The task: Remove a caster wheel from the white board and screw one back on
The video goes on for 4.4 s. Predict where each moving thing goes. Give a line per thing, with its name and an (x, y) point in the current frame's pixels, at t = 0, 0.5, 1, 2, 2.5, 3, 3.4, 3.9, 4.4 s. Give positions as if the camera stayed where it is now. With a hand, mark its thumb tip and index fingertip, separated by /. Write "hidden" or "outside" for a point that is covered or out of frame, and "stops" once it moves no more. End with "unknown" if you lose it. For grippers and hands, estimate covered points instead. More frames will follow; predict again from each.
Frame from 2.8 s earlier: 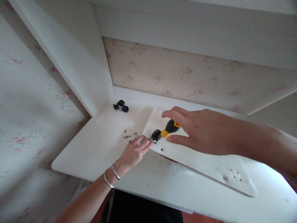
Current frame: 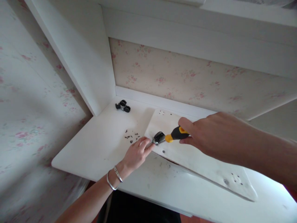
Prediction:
right hand: (182, 139)/(185, 132) (174, 138)/(182, 130) (176, 139)/(179, 130) (179, 147)/(169, 137) (175, 137)/(168, 124) (170, 138)/(177, 128) (176, 141)/(173, 127) (176, 143)/(174, 129) (178, 143)/(176, 125)

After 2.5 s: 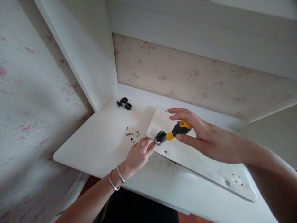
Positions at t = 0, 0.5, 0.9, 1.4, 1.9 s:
right hand: (178, 135)/(171, 122) (173, 135)/(181, 126) (179, 139)/(176, 125) (179, 141)/(178, 127) (181, 141)/(180, 122)

